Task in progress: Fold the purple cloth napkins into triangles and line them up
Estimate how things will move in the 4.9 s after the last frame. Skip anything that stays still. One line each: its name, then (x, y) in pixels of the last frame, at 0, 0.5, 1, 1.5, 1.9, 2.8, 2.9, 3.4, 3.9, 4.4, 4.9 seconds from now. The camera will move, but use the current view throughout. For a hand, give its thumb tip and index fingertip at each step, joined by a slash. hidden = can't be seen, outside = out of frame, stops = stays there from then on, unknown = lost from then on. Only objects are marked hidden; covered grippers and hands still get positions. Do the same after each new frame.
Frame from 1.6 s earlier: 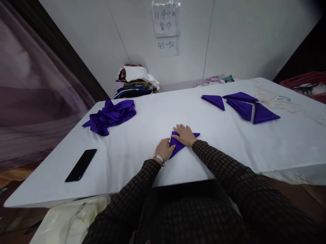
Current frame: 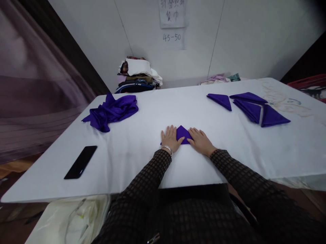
purple cloth napkin: (182, 136) (181, 136) (187, 136) (180, 136) (181, 136) (182, 138) (183, 138) (193, 137) (241, 126) (304, 94) (281, 99)
left hand: (183, 137)/(175, 127) (176, 140)/(169, 131) (172, 142)/(169, 132) (177, 141)/(169, 132) (176, 140)/(170, 134) (177, 143)/(173, 141) (176, 143)/(172, 141) (186, 136)/(181, 134) (220, 125)/(215, 124) (224, 133)/(226, 135) (222, 135)/(223, 137)

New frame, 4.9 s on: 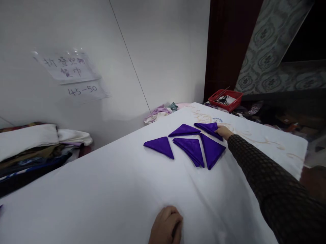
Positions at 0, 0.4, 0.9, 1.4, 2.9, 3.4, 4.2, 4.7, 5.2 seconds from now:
purple cloth napkin: (211, 128) (205, 128) (206, 128) (206, 133) stops
left hand: (178, 222)/(183, 223) (179, 222)/(183, 223) (179, 223)/(184, 224) (179, 221)/(184, 224) outside unknown

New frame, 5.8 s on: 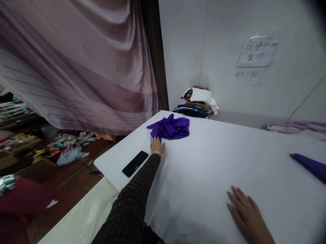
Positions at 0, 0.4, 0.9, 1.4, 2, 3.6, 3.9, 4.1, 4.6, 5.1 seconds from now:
purple cloth napkin: (156, 133) (177, 149) (227, 200) (250, 212) (245, 203) (241, 205) (235, 200) (233, 204) (241, 207) (244, 208)
left hand: (164, 143)/(158, 137) (191, 174)/(190, 159) (247, 240)/(262, 223) (227, 179)/(224, 165) (221, 205)/(218, 190) (206, 178)/(205, 167) (207, 188)/(204, 185) (208, 199)/(203, 188) (212, 202)/(206, 200) (223, 216)/(217, 216)
right hand: (230, 207)/(226, 193) (230, 206)/(226, 192) (241, 207)/(238, 189) (264, 210)/(257, 204) (258, 216)/(253, 202) (275, 221)/(271, 211) (266, 218)/(261, 207) (262, 221)/(259, 207) (219, 227)/(213, 215) (230, 221)/(223, 223)

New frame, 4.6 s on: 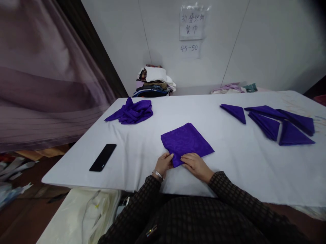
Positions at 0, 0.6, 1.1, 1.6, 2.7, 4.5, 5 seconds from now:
purple cloth napkin: (186, 143) (187, 142) (187, 144) (187, 144) (187, 141) (201, 143) (193, 143)
left hand: (176, 153)/(173, 155) (183, 157)/(181, 160) (180, 156)/(178, 163) (181, 162)/(178, 165) (174, 144)/(175, 142) (164, 131)/(165, 135) unknown
right hand: (183, 165)/(179, 161) (188, 158)/(185, 162) (189, 159)/(188, 161) (191, 156)/(187, 155) (216, 146)/(213, 146) unknown

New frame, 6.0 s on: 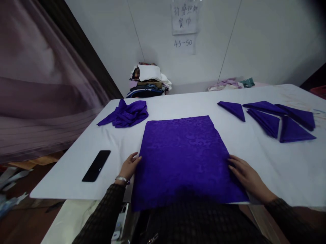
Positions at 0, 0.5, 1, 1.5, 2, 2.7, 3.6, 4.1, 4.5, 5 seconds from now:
purple cloth napkin: (183, 156) (184, 157) (192, 153) (204, 146) (207, 141) (207, 144) (197, 158) (198, 149) stops
left hand: (143, 156)/(140, 153) (146, 171)/(145, 170) (164, 176)/(160, 178) (190, 171)/(188, 175) (190, 157)/(191, 164) (159, 142)/(164, 139) (148, 153)/(144, 153) (166, 127)/(162, 124) (163, 126)/(161, 123) (164, 125)/(162, 123)
right hand: (230, 167)/(226, 161) (233, 179)/(227, 170) (246, 140)/(239, 139) (200, 206)/(193, 169) (208, 180)/(199, 164) (223, 191)/(204, 180) (245, 179)/(232, 167) (239, 144)/(240, 137) (237, 145)/(243, 136) (237, 144)/(239, 136)

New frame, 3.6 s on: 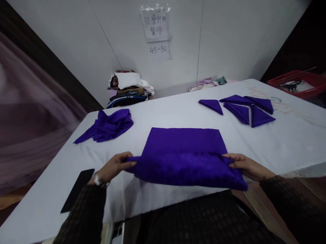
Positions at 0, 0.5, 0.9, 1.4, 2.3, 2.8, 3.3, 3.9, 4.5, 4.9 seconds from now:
purple cloth napkin: (185, 156) (187, 148) (187, 148) (189, 148) (189, 148) (188, 147) (188, 145) (191, 146) stops
left hand: (136, 162)/(131, 163) (153, 132)/(148, 130) (150, 132)/(147, 129) (151, 131)/(149, 128) (150, 132)/(149, 129) (149, 135)/(146, 131) (172, 155)/(168, 146) (181, 155)/(177, 145) (186, 158)/(183, 147) (150, 152)/(145, 146)
right hand: (229, 166)/(218, 157) (220, 136)/(221, 129) (220, 137)/(223, 128) (219, 136)/(221, 128) (220, 134)/(222, 126) (212, 141)/(211, 132) (194, 170)/(192, 156) (210, 169)/(208, 153) (189, 179)/(187, 161) (189, 180)/(186, 162)

